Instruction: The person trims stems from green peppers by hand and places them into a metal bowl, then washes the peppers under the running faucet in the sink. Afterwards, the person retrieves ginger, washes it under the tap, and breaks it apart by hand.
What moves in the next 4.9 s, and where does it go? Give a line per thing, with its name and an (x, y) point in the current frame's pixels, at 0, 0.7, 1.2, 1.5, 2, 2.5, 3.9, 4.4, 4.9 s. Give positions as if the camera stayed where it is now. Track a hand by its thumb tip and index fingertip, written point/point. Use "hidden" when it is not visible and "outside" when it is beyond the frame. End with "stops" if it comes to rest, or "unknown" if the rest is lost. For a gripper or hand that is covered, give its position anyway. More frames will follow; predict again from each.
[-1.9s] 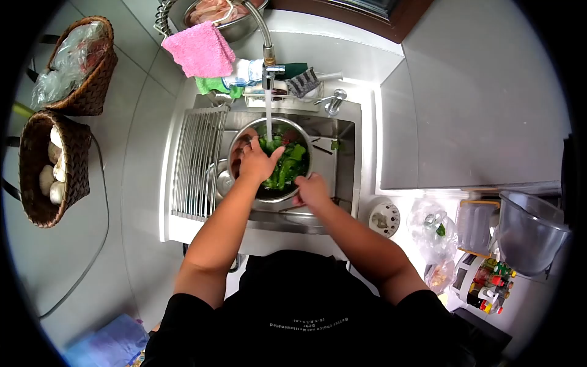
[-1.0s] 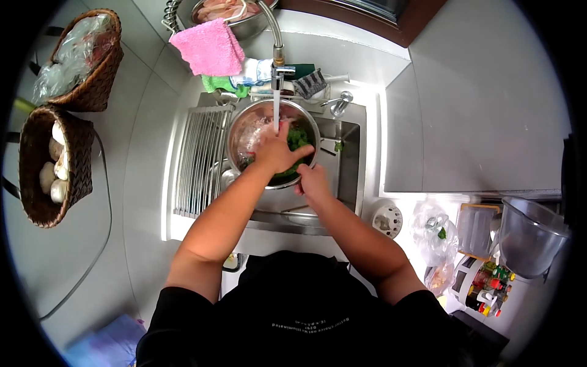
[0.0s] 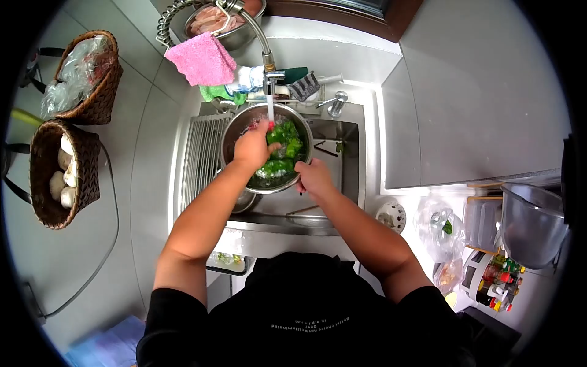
large steel mixing bowl: (267, 148) (272, 144) (270, 143) (275, 145) (281, 144) (280, 143) (296, 154) (317, 156) (319, 151)
bunch of green and red peppers: (281, 149) (287, 146) (286, 142) (289, 144) (299, 146) (295, 143) (307, 157) (333, 147) (321, 124)
left hand: (274, 150)/(267, 128) (289, 157)/(279, 123) (289, 161)/(274, 123) (284, 153)/(274, 124) (306, 156)/(287, 132) (287, 165)/(277, 124) (306, 153)/(281, 128) (342, 150)/(311, 122) (335, 132)/(319, 118)
right hand: (296, 165)/(296, 169) (302, 162)/(299, 165) (298, 160)/(296, 163) (303, 162)/(300, 164) (309, 163)/(306, 165) (307, 162)/(305, 163) (322, 170)/(320, 171) (346, 166)/(347, 164) (342, 148)/(356, 138)

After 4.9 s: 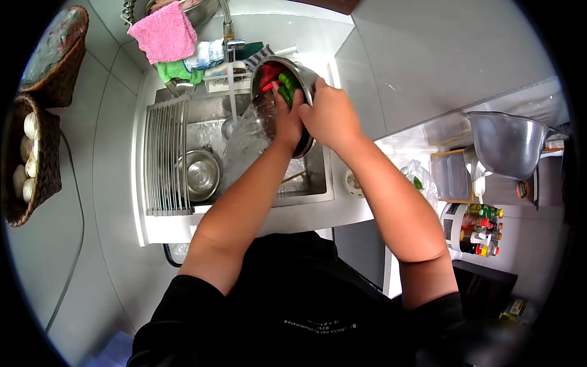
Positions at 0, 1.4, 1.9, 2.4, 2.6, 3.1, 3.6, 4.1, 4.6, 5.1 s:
large steel mixing bowl: (285, 106) (213, 119) (234, 121) (232, 121) (239, 117) (237, 117) (240, 113) (238, 118) (236, 111) (231, 124)
bunch of green and red peppers: (283, 86) (210, 122) (237, 123) (240, 122) (244, 119) (245, 112) (258, 114) (253, 118) (246, 119) (241, 125)
left hand: (298, 90)/(279, 82) (196, 139)/(204, 139) (216, 121)/(206, 96) (241, 124)/(228, 96) (241, 122)/(220, 94) (236, 132)/(233, 98) (263, 134)/(245, 101) (248, 138)/(255, 109) (239, 110)/(224, 88) (233, 131)/(226, 97)
right hand: (308, 100)/(320, 92) (219, 84)/(223, 98) (261, 127)/(259, 128) (261, 130)/(258, 126) (266, 129)/(262, 124) (263, 130)/(261, 125) (267, 126)/(265, 119) (265, 131)/(263, 123) (264, 126)/(262, 120) (260, 137)/(258, 130)

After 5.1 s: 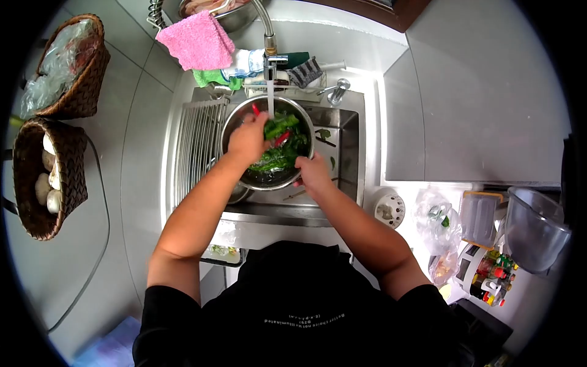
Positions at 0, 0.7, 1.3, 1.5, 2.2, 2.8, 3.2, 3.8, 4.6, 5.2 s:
large steel mixing bowl: (268, 142) (278, 132) (267, 138) (265, 134) (275, 130) (274, 132) (266, 133) (262, 141) (280, 138) (318, 148)
bunch of green and red peppers: (278, 143) (290, 140) (281, 141) (282, 136) (285, 138) (288, 136) (281, 133) (271, 152) (287, 145) (333, 150)
left hand: (269, 148)/(265, 111) (284, 162)/(282, 115) (278, 111)/(261, 103) (296, 130)/(278, 112) (269, 133)/(281, 107) (288, 145)/(282, 109) (270, 143)/(269, 110) (282, 142)/(278, 123) (288, 149)/(285, 131) (341, 148)/(315, 109)
right hand: (295, 161)/(295, 151) (305, 151)/(303, 140) (293, 158)/(294, 148) (293, 156)/(293, 142) (302, 153)/(303, 142) (300, 155)/(301, 143) (294, 155)/(295, 140) (293, 161)/(292, 145) (303, 161)/(305, 148) (342, 178)/(348, 157)

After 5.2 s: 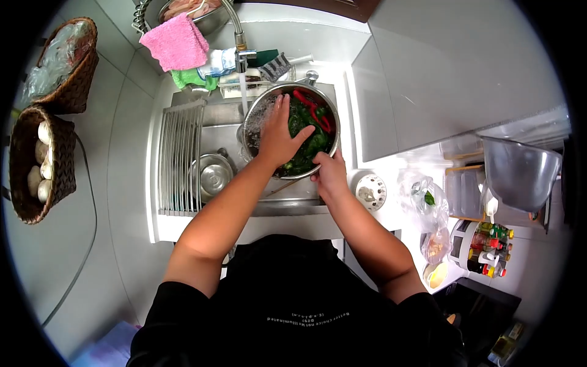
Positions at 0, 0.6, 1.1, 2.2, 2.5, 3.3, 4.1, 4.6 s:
large steel mixing bowl: (291, 131) (301, 133) (323, 98) (235, 139) (255, 122) (244, 125) (248, 122) (247, 129)
bunch of green and red peppers: (305, 131) (317, 131) (335, 85) (247, 145) (262, 124) (258, 128) (263, 133) (260, 142)
left hand: (312, 129)/(285, 95) (325, 126)/(304, 97) (325, 77)/(311, 63) (239, 160)/(246, 110) (254, 124)/(246, 97) (265, 149)/(255, 115) (262, 125)/(252, 114) (260, 155)/(260, 120)
right hand: (316, 157)/(320, 138) (324, 155)/(331, 135) (355, 112)/(376, 76) (267, 145)/(266, 139) (285, 131)/(283, 126) (275, 133)/(272, 127) (276, 135)/(274, 127) (278, 138)/(275, 128)

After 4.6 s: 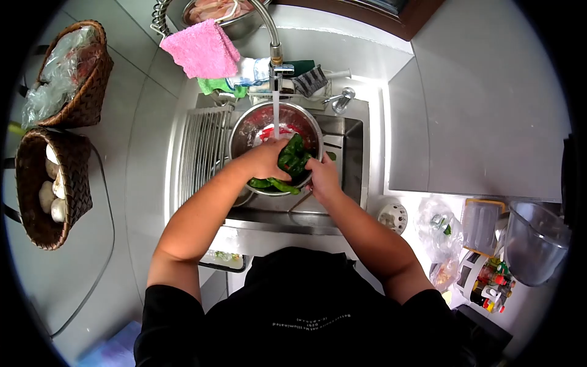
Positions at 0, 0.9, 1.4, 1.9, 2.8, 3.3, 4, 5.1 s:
large steel mixing bowl: (276, 148) (278, 141) (269, 149) (193, 164) stops
bunch of green and red peppers: (289, 162) (290, 142) (270, 152) (196, 166) (185, 157) stops
left hand: (288, 177)/(291, 138) (289, 153)/(276, 125) (231, 168)/(227, 163) (183, 194)/(184, 188) (262, 126)/(278, 125) (239, 101)/(239, 98) (259, 171)/(260, 155) (422, 265)/(432, 250)
right hand: (308, 163)/(305, 150) (306, 159)/(307, 151) (299, 160)/(300, 159) (226, 157)/(229, 157) (271, 110)/(266, 122) (281, 149)/(283, 154) (287, 138)/(281, 133) (439, 281)/(442, 276)

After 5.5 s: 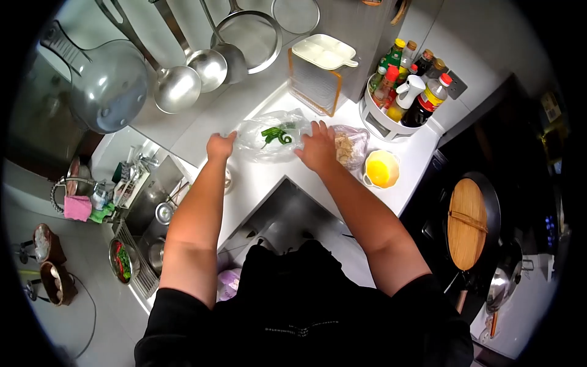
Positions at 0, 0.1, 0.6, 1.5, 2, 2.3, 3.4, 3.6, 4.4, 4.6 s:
clear plastic bag with green peppers: (272, 136) (272, 136) (274, 151) (281, 167) (278, 162) (279, 159) (348, 256) (385, 332) outside outside
left hand: (232, 132)/(219, 134) (230, 128)/(225, 134) (262, 164)/(268, 156) (246, 126)/(245, 132) (242, 131)/(249, 135) (247, 133)/(262, 134) (398, 272)/(390, 274) outside outside outside
right hand: (300, 144)/(308, 137) (301, 137)/(306, 136) (269, 159)/(261, 145) (302, 181)/(299, 180) (304, 162)/(301, 166) (281, 133)/(270, 131) (346, 290)/(383, 263) (408, 346)/(416, 340) outside outside

